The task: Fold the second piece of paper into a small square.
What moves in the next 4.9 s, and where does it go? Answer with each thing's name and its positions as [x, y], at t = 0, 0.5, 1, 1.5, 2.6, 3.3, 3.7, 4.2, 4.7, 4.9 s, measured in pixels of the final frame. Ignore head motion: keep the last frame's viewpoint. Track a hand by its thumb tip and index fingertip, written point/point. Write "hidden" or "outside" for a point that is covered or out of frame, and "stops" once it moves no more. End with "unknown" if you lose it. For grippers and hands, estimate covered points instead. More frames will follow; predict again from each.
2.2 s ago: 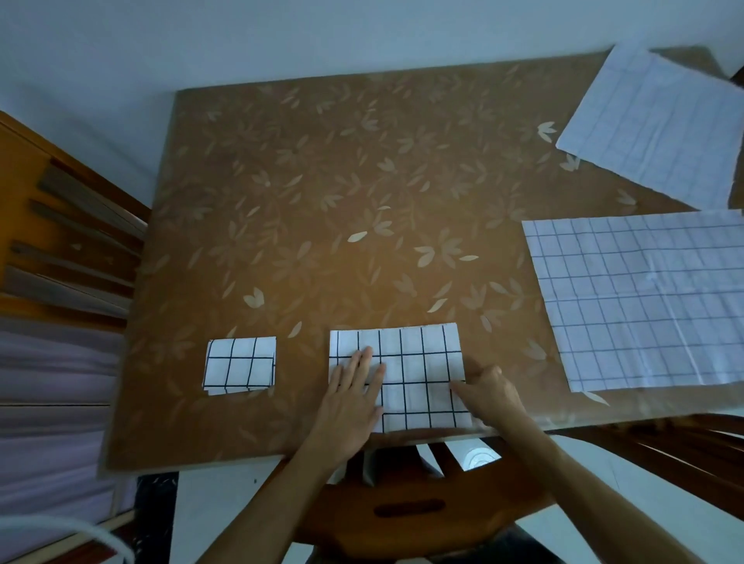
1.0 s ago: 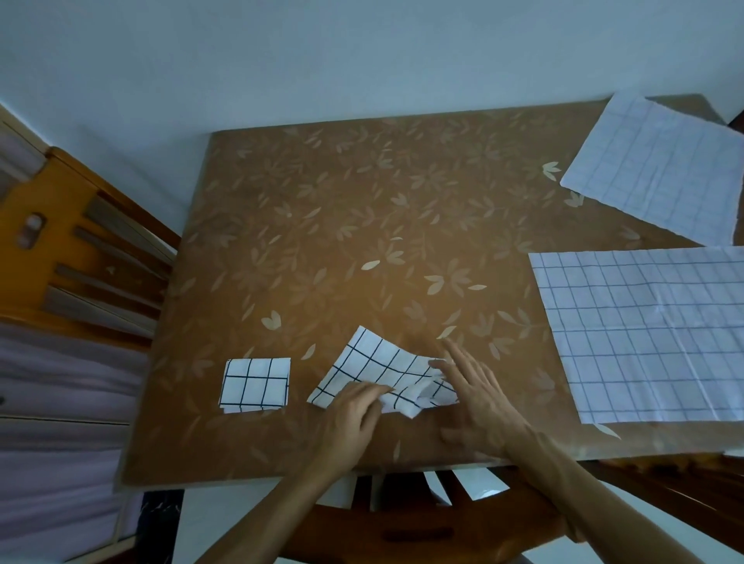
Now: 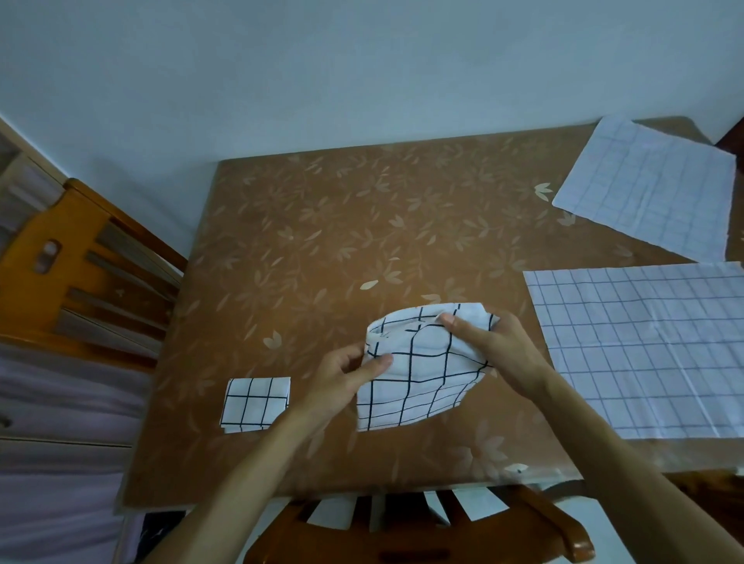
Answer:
white grid-patterned sheet: [418, 364] [414, 345] [415, 360] [390, 363] [398, 380] [402, 386] [408, 377] [403, 390] [396, 383] [394, 384]
left hand: [390, 357]/[391, 370] [369, 326]/[378, 331] [359, 331]/[373, 336] [337, 308]/[352, 308] [350, 345]/[356, 334] [356, 360]/[361, 353] [351, 362]/[361, 350] [355, 365]/[362, 347] [358, 388]/[361, 353] [355, 410]/[381, 376]
right hand: [446, 317]/[439, 328] [442, 342]/[434, 340] [451, 334]/[439, 346] [425, 373]/[420, 350] [439, 363]/[427, 349] [437, 360]/[428, 348] [448, 367]/[430, 362] [443, 369]/[436, 354] [427, 387]/[430, 349] [434, 375]/[439, 345]

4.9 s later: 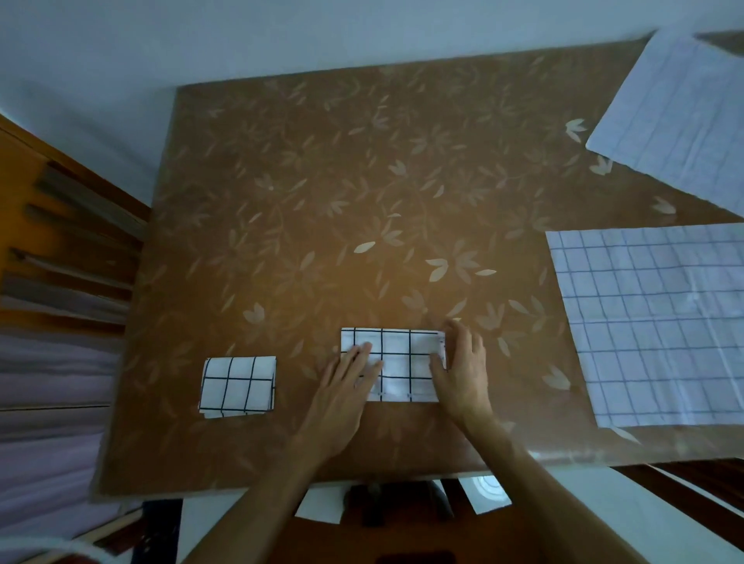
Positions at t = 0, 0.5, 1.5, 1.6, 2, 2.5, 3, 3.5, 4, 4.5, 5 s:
white grid-patterned sheet: [394, 365] [392, 366] [380, 370] [379, 362] [392, 365] [392, 377] [389, 366] [396, 382] [373, 380] [370, 375] [364, 377]
left hand: [350, 391]/[378, 355] [367, 370]/[371, 343] [357, 361]/[316, 329] [348, 353]/[315, 337] [364, 373]/[364, 366] [357, 367]/[362, 355] [368, 362]/[366, 356] [352, 367]/[364, 369] [338, 348]/[343, 346] [358, 403]/[364, 368] [352, 390]/[355, 357]
right hand: [440, 357]/[447, 323] [389, 375]/[386, 343] [404, 351]/[408, 347] [403, 355]/[408, 354] [419, 366]/[409, 353] [433, 362]/[420, 355] [422, 363]/[413, 351] [443, 364]/[429, 372] [404, 369]/[407, 347] [389, 375]/[385, 340] [372, 387]/[377, 354]

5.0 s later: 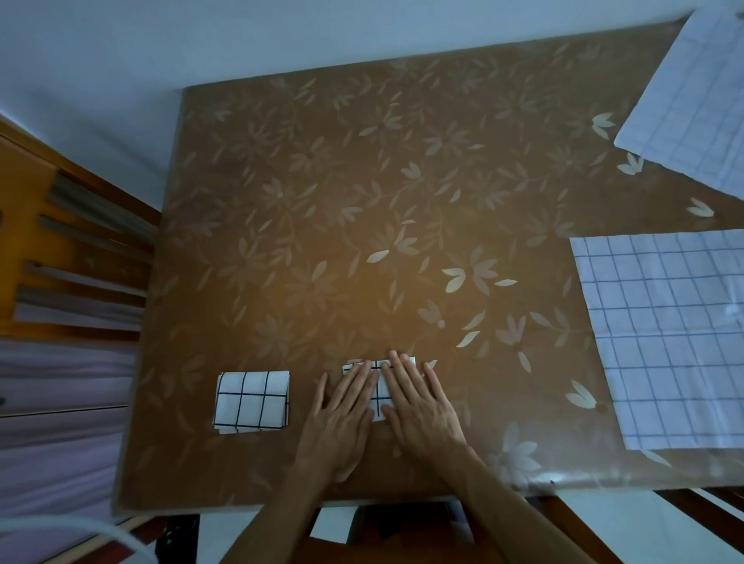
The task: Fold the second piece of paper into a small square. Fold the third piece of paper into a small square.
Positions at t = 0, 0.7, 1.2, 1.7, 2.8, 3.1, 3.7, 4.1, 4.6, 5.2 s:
white grid-patterned sheet: [672, 338] [672, 338] [672, 338] [672, 338] [672, 338] [672, 338] [702, 330] [682, 341] [689, 353] [618, 378]
left hand: [368, 408]/[369, 371] [360, 435]/[361, 389] [365, 424]/[363, 387] [362, 433]/[367, 403] [651, 517]/[646, 509] [659, 503]/[680, 497] [629, 428]/[644, 399] [682, 404]/[648, 412] [590, 416]/[607, 408] [642, 536]/[603, 548]
right hand: [388, 405]/[392, 368] [387, 407]/[384, 378] [390, 419]/[391, 385] [410, 436]/[402, 409] outside outside [681, 446]/[683, 395] [694, 424]/[676, 395] outside outside

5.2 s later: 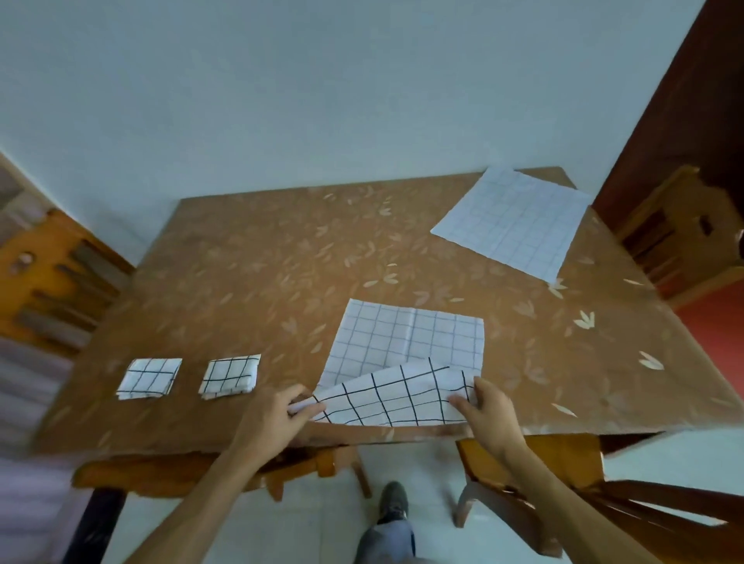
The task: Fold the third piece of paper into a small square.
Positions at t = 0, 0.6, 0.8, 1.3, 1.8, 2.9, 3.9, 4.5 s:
white grid-patterned sheet: [402, 366] [405, 364] [413, 367] [414, 366] [412, 366] [407, 376] [395, 358] [365, 310]
left hand: [324, 406]/[301, 413] [332, 348]/[324, 336] [340, 343]/[335, 331] [382, 353]/[386, 336] [406, 388]/[397, 353] [398, 430]/[416, 404] [365, 352]/[361, 344] [313, 248]/[314, 263]
right hand: [452, 396]/[466, 405] [467, 336]/[480, 331] [481, 343]/[495, 332] [457, 359]/[458, 335] [448, 386]/[453, 367] [460, 438]/[458, 444] [412, 348]/[425, 359] [406, 301]/[420, 309]

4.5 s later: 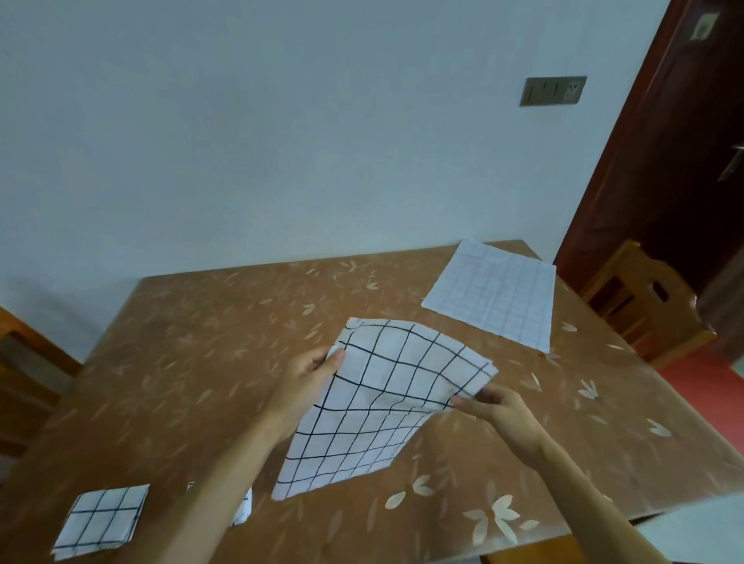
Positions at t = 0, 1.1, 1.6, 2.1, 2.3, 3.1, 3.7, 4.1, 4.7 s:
white grid-patterned sheet: [378, 401] [384, 442] [387, 430] [387, 405] [403, 402] [411, 408] [399, 418] [383, 423] [385, 435]
left hand: [344, 347]/[344, 362] [315, 389]/[325, 396] [334, 408]/[327, 373] [326, 384]/[330, 375] [371, 409]/[370, 368] [375, 388]/[386, 387] [357, 406]/[359, 397] [337, 410]/[345, 403] [323, 413]/[338, 415]
right hand: [450, 400]/[460, 405] [434, 396]/[429, 393] [432, 411]/[432, 390] [438, 382]/[442, 386] [417, 368]/[431, 378] [447, 398]/[439, 400] [444, 406]/[438, 403] [423, 412]/[416, 411] [432, 407]/[416, 406]

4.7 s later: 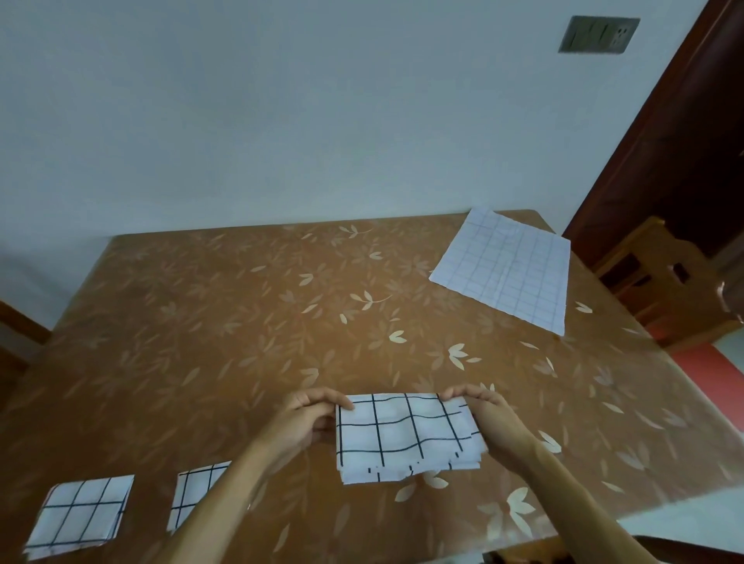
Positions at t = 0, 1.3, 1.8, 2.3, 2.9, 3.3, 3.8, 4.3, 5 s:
white grid-patterned sheet: [405, 435] [358, 466] [356, 470] [355, 469] [355, 469] [359, 469] [354, 480] [356, 445] [364, 443]
left hand: [333, 408]/[351, 412] [325, 507]/[332, 475] [329, 524]/[316, 473] [307, 541]/[314, 519] [337, 482]/[336, 450] [335, 484]/[336, 444] [335, 484]/[333, 437] [321, 429]/[317, 427] [337, 429]/[348, 438]
right hand: [455, 403]/[441, 405] [395, 474]/[401, 446] [349, 491]/[347, 459] [347, 518]/[343, 461] [346, 487]/[346, 453] [374, 477]/[382, 439] [360, 445]/[354, 433] [369, 430]/[370, 436] [384, 451]/[386, 436]

